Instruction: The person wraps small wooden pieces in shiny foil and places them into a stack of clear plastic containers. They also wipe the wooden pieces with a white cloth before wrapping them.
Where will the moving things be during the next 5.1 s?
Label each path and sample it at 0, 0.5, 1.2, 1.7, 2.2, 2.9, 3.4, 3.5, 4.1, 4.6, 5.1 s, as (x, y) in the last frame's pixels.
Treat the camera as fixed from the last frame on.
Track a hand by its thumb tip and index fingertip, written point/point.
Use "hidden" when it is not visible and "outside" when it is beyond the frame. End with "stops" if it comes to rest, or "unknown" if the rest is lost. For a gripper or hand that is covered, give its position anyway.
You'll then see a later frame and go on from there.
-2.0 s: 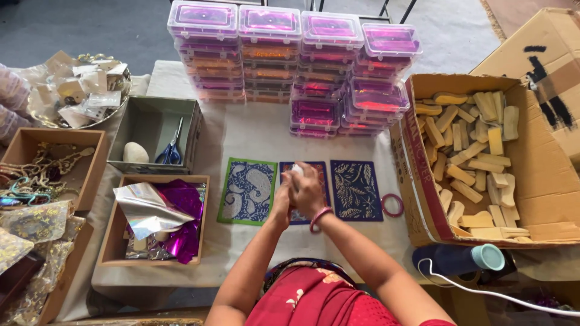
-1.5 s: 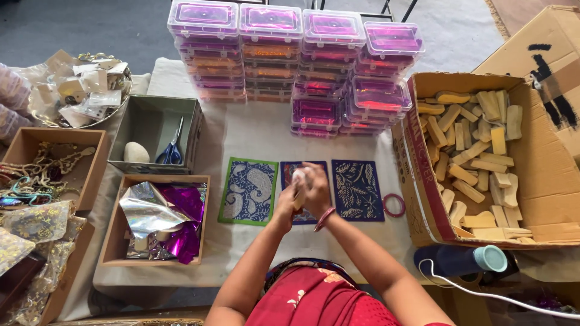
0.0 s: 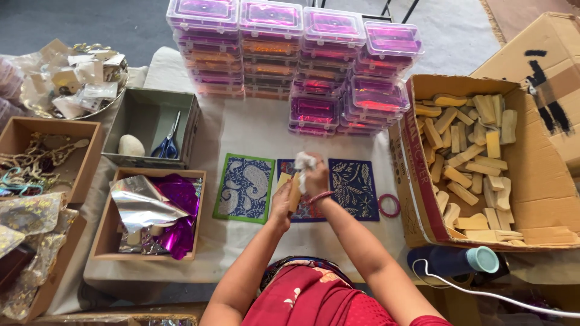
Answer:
white cloth: (304, 165) (314, 162) (297, 181) (319, 180) (330, 185) (320, 186) (317, 192) (312, 195) (319, 193) (321, 169) (311, 187)
small wooden block: (283, 183) (283, 183) (283, 183) (283, 183) (283, 183) (283, 183) hidden hidden hidden (307, 191) hidden
small wooden block: (295, 193) (299, 191) hidden hidden hidden (312, 205) (297, 179) (296, 180) (305, 187) (313, 195) hidden
left hand: (289, 180)/(297, 180) (300, 184)/(302, 177) (291, 187)/(300, 184) (314, 184)/(321, 181) (325, 196)/(329, 193) (304, 190)/(312, 186) (295, 184)/(289, 170) (294, 186)/(288, 169) (300, 196)/(298, 173) (305, 179)/(311, 172) (298, 176)/(308, 170)
right hand: (306, 164)/(304, 154) (312, 160)/(310, 157) (295, 191)/(289, 183) (319, 180)/(318, 171) (330, 181)/(329, 172) (325, 179)/(325, 172) (319, 185)/(322, 176) (313, 195)/(320, 179) (330, 198)/(320, 186) (324, 168)/(326, 159) (314, 187)/(313, 180)

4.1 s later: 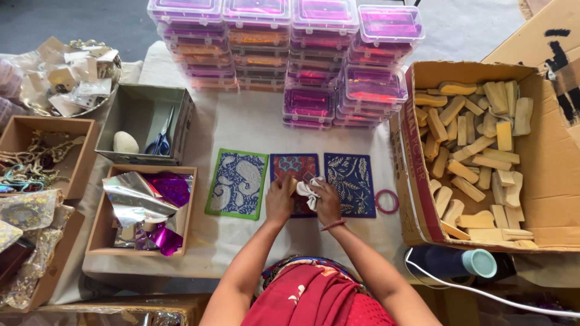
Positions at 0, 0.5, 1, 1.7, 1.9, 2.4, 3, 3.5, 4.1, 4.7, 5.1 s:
white cloth: (309, 191) (307, 168) (294, 187) (299, 183) (304, 179) (284, 181) (288, 216) (312, 179) (304, 192) (298, 181) (296, 178)
small wooden block: hidden (294, 190) hidden hidden hidden hidden (268, 175) (295, 180) (284, 189) hidden hidden
small wooden block: (293, 186) (298, 194) hidden hidden hidden hidden (278, 182) (299, 184) (291, 191) hidden hidden
left hand: (290, 194)/(287, 171) (291, 178)/(299, 170) (284, 175)/(295, 169) (294, 182)/(291, 173) (297, 183)/(303, 180) (276, 177)/(288, 171) (272, 172)/(266, 166) (289, 185)/(282, 175) (283, 188)/(284, 186) (295, 191)/(299, 188) (293, 189)/(297, 181)
right hand: (320, 196)/(310, 184) (310, 167)/(312, 157) (296, 188)/(296, 180) (299, 179)/(298, 171) (301, 168)/(299, 167) (286, 189)/(281, 177) (284, 204)/(285, 191) (312, 167)/(311, 164) (308, 199)/(303, 183) (297, 188)/(299, 177) (294, 179)/(295, 164)

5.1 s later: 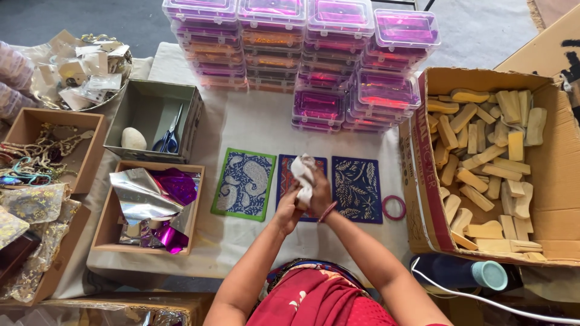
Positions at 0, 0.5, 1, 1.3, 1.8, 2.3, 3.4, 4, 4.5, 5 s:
white cloth: (304, 177) (290, 174) (291, 167) (279, 187) (308, 180) (295, 176) (315, 175) (317, 175) (322, 164) (336, 165)
small wooden block: hidden hidden hidden (294, 173) (285, 178) (276, 183) (276, 183) (283, 187) (305, 188) (314, 199)
small wooden block: hidden hidden (295, 197) (308, 184) hidden hidden (307, 195) (308, 203) (308, 203) hidden
left hand: (300, 187)/(304, 179) (286, 180)/(297, 174) (284, 175)/(301, 170) (270, 169)/(296, 165) (295, 181)/(286, 166) (282, 176)/(297, 170) (302, 184)/(304, 178) (286, 178)/(277, 166) (299, 177)/(303, 170) (313, 185)/(317, 176)
right hand: (302, 177)/(303, 162) (290, 188)/(291, 174) (293, 175)/(292, 163) (283, 199)/(278, 185) (295, 199)/(302, 174) (287, 190)/(291, 174) (304, 178)/(307, 175) (311, 174)/(318, 166) (325, 162)/(320, 157) (345, 148)/(337, 151)

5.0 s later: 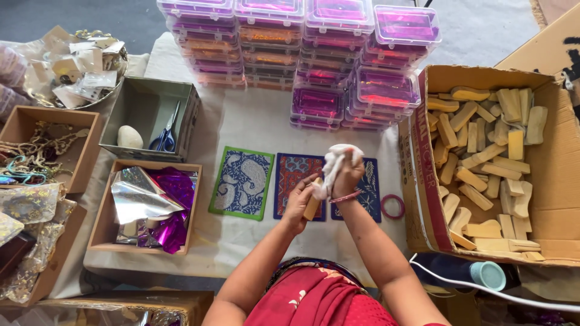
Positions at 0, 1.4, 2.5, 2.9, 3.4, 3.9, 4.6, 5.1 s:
white cloth: (336, 165) (309, 174) (303, 186) (319, 176) (326, 158) (324, 160) (297, 183) (303, 175)
small wooden block: (314, 199) hidden (288, 174) (284, 182) stops
left hand: (312, 184)/(317, 175) (300, 176)/(307, 169) (289, 175)/(279, 165) (305, 181)/(310, 178) (313, 183)/(318, 177) (309, 184)/(315, 184) (301, 179)/(309, 176) (302, 177)/(309, 172)
right hand: (346, 148)/(337, 151) (304, 176)/(314, 162) (300, 192)/(305, 174) (319, 161)/(316, 174) (324, 148)/(326, 150) (325, 152)/(323, 151) (290, 188)/(295, 180) (289, 182)/(295, 172)

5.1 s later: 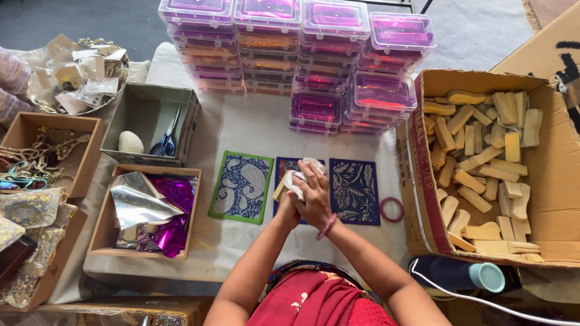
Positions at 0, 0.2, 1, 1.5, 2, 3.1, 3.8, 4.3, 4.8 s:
white cloth: (300, 177) (320, 168) (313, 184) (304, 185) (295, 179) (303, 180) (326, 161) (321, 166) (325, 168)
small wooden block: (281, 187) (281, 187) (287, 178) (293, 179) hidden hidden (306, 197) stops
small wooden block: (310, 197) (311, 197) (307, 180) hidden hidden hidden (316, 212) stops
left hand: (300, 181)/(307, 175) (312, 190)/(318, 191) (300, 182)/(299, 181) (300, 184)/(295, 172) (291, 179)/(304, 173) (298, 181)/(307, 181) (304, 186)/(311, 186) (311, 191)/(312, 188) (310, 191)/(315, 187)
right hand: (286, 184)/(293, 175) (320, 160)/(320, 162) (307, 181)/(308, 175) (300, 188)/(303, 175) (289, 189)/(291, 172) (295, 180)/(301, 174) (320, 158)/(320, 159) (316, 162)/(316, 161) (324, 160)/(322, 162)

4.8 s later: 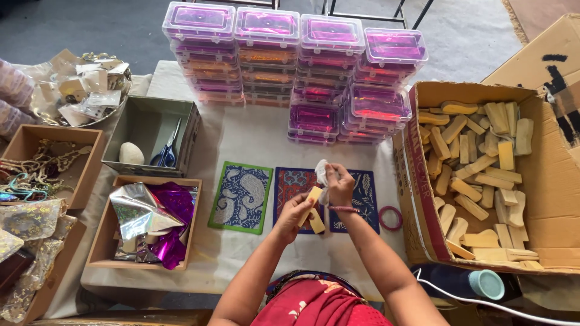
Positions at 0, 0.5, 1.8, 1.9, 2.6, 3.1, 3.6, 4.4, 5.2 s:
white cloth: (324, 176) (317, 189) (312, 200) (313, 202) (294, 191) (315, 188) (305, 201) (305, 203) (308, 204)
small wooden block: (309, 205) (305, 208) (293, 206) (288, 206) hidden hidden hidden hidden hidden
small wooden block: (316, 221) (316, 221) (306, 218) (299, 216) hidden hidden hidden hidden hidden
left hand: (309, 198)/(314, 195) (300, 202)/(300, 194) (299, 203)/(300, 198) (292, 201)/(297, 197) (292, 193)/(304, 193) (308, 207)/(303, 191) (306, 224)/(288, 194) (301, 222)/(285, 197) (301, 221)/(290, 197)
right hand: (322, 168)/(320, 169) (321, 177)/(322, 173) (304, 200)/(309, 197) (303, 202)/(309, 195) (287, 201)/(289, 186) (316, 183)/(323, 173) (295, 208)/(294, 194) (295, 207)/(294, 194) (300, 211)/(297, 196)

